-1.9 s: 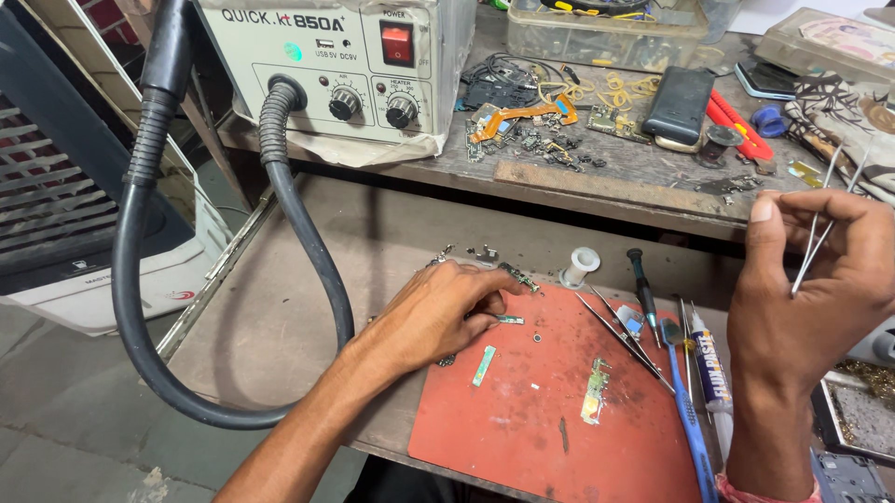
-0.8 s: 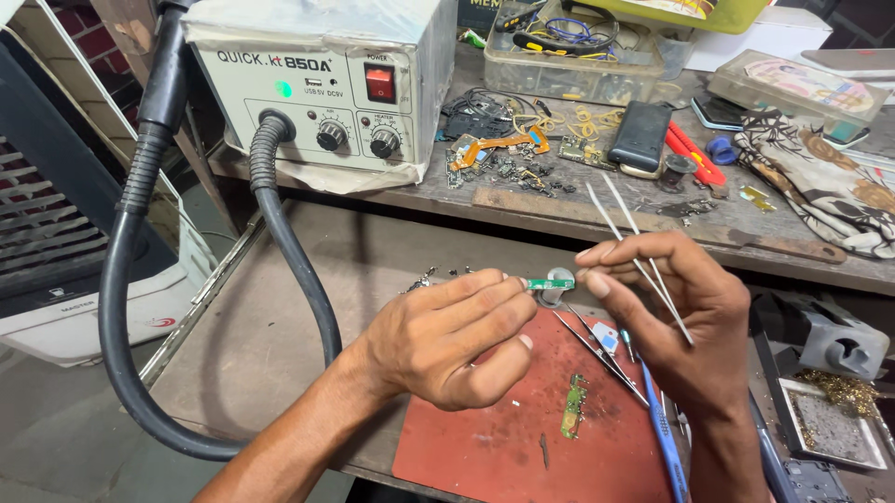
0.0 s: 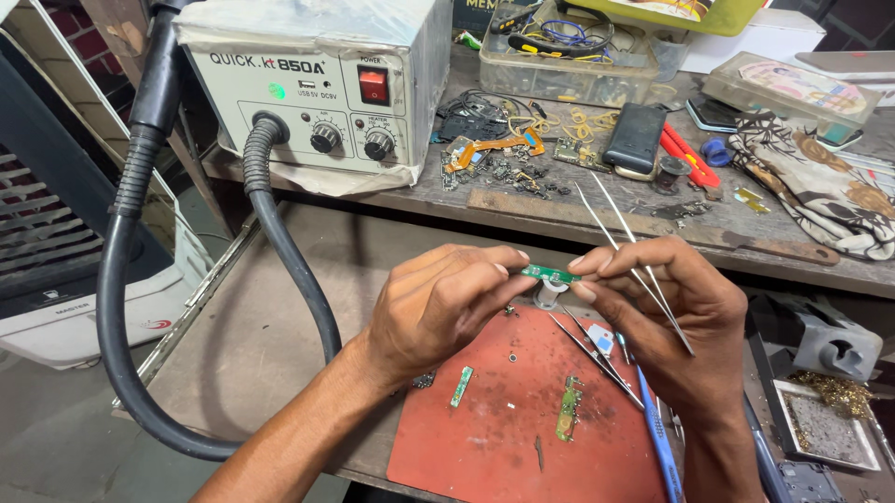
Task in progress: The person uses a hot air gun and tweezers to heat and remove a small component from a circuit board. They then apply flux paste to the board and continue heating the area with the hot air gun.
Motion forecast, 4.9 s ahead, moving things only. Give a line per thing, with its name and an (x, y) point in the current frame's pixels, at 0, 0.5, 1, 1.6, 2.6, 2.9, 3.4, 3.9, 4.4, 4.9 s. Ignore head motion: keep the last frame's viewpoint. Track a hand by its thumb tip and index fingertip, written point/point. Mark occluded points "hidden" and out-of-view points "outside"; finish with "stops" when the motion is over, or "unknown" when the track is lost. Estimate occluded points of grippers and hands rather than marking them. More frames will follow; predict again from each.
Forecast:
silver metal tweezers: (639, 265) (637, 265) (639, 261) (652, 254) (671, 255) (685, 248) (698, 253) (702, 252) (692, 248) (676, 250)
small green circuit board strip: (550, 274) (550, 272) (560, 262) (567, 260) (582, 256) (603, 244) (620, 242) (621, 239) (611, 235) (611, 237)
left hand: (529, 285)/(493, 269) (526, 282)/(487, 255) (529, 268)/(536, 244) (532, 260)/(542, 247) (535, 271)/(546, 236) (509, 244)/(518, 205) (523, 220)/(522, 180) (522, 216)/(512, 180) (524, 215)/(507, 175) (525, 216)/(505, 175)
right hand: (589, 291)/(607, 268) (593, 284)/(605, 266) (603, 271)/(606, 252) (605, 273)/(618, 245) (618, 271)/(642, 243) (631, 260)/(654, 237) (643, 253)/(665, 241) (648, 249)/(673, 245) (638, 247)/(663, 246) (626, 251)/(649, 253)

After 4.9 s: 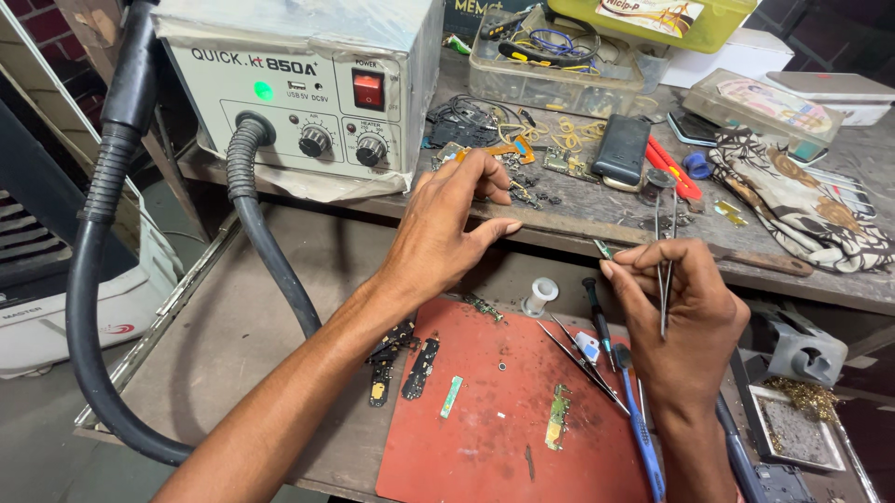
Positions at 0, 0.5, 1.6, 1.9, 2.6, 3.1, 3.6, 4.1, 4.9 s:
silver metal tweezers: (664, 263) (656, 262) (671, 256) (681, 259) (644, 264) (595, 274) hidden hidden (548, 389)
flux syringe with blue label: (674, 419) (674, 419) (674, 419) (674, 419) (674, 419) (674, 419) (674, 419) (674, 419) (674, 363)
left hand: (517, 225)/(498, 184) (515, 224)/(513, 200) (545, 271)/(555, 243) (552, 285)/(560, 255) (599, 335)/(631, 273) (588, 367)/(633, 337) (532, 384)/(551, 371) (515, 389)/(529, 385) (587, 354)/(612, 309)
right hand: (615, 262)/(638, 265) (602, 268)/(628, 263) (609, 261)/(643, 252) (637, 251)/(656, 244) (630, 263)/(638, 229) (657, 280)/(679, 246) (663, 380)/(689, 367) (653, 402)/(674, 376) (659, 378)/(675, 360)

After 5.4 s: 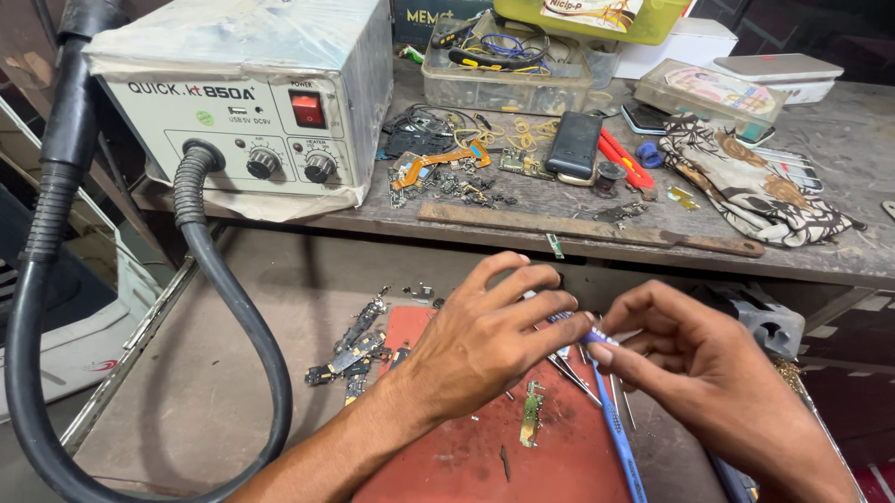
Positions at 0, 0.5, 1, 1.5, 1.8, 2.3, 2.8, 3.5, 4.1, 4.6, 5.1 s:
flux syringe with blue label: (601, 340) (635, 292) (644, 285) (675, 266) (727, 243) (717, 202) (708, 189) (698, 203) (695, 208) stops
left hand: (549, 347)/(581, 317) (572, 326)/(584, 277) (578, 315)/(583, 268) (606, 298)/(597, 259) (591, 287)/(563, 210) (550, 271)/(554, 257) (557, 271)/(551, 251) (547, 271)/(547, 256) stops
right hand: (604, 353)/(612, 334) (739, 279)/(647, 260) (804, 242)/(648, 249) (871, 256)/(670, 243) outside/(747, 243) (893, 184)/(740, 223) (881, 182)/(738, 227) (851, 194)/(724, 233) (856, 197)/(725, 235) (865, 191)/(726, 237) (847, 195)/(721, 235)

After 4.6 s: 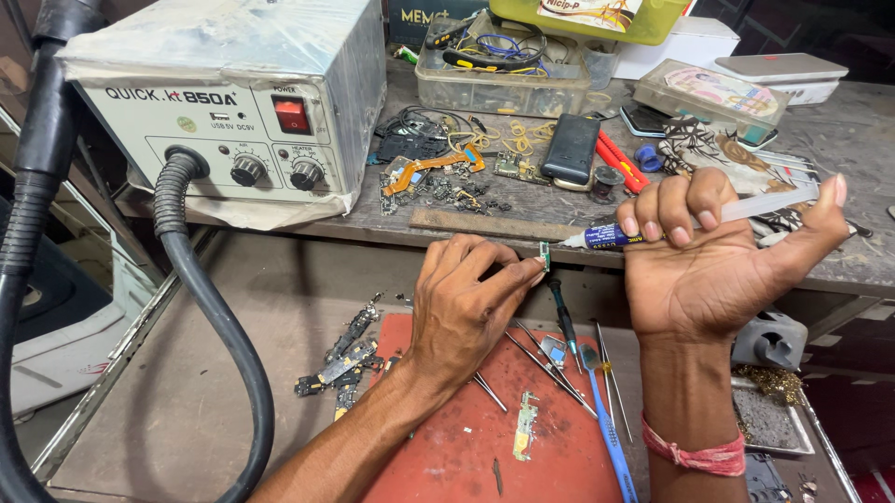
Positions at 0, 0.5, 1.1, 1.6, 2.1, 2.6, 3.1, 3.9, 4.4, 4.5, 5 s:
right hand: (866, 200)/(722, 247) (848, 203)/(717, 244) (846, 204)/(720, 245) (845, 206)/(720, 239) (844, 207)/(719, 243) (845, 208)/(723, 242) (845, 210)/(722, 246) (846, 214)/(723, 243) (846, 215)/(726, 246) (848, 214)/(727, 246) (854, 223)/(728, 247)

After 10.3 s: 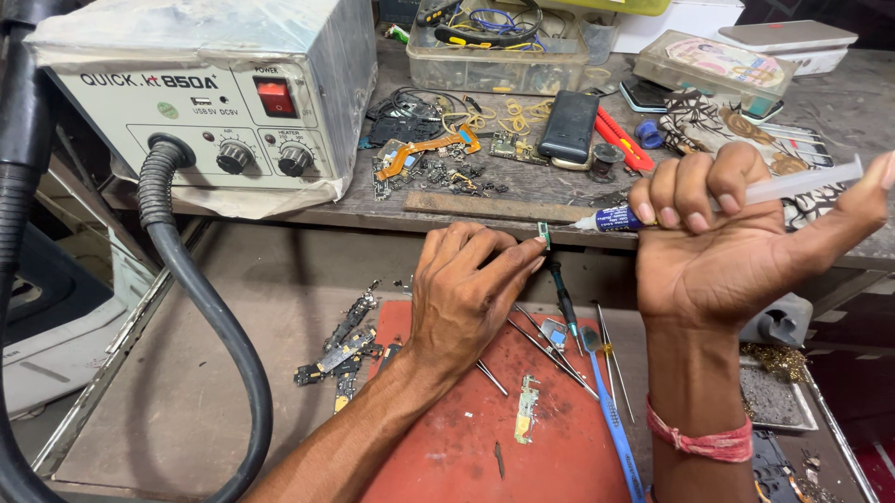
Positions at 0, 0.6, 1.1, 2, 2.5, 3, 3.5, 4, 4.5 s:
flux syringe with blue label: (713, 200) (588, 216) (542, 266) (501, 356) (483, 376) (471, 371) (470, 361) (473, 287) (447, 221)
left hand: (539, 266)/(540, 239) (557, 265)/(495, 186) (553, 281)/(514, 235) (512, 366)/(399, 308) (496, 386)/(400, 321) (484, 385)/(391, 317) (489, 373)/(385, 301) (498, 299)/(375, 215) (471, 228)/(345, 142)
right hand: (885, 197)/(739, 221) (664, 227)/(580, 176) (563, 308)/(538, 173) (510, 395)/(503, 319) (502, 405)/(498, 357) (497, 402)/(493, 365) (496, 390)/(490, 353) (507, 326)/(525, 284) (591, 231)/(584, 210)

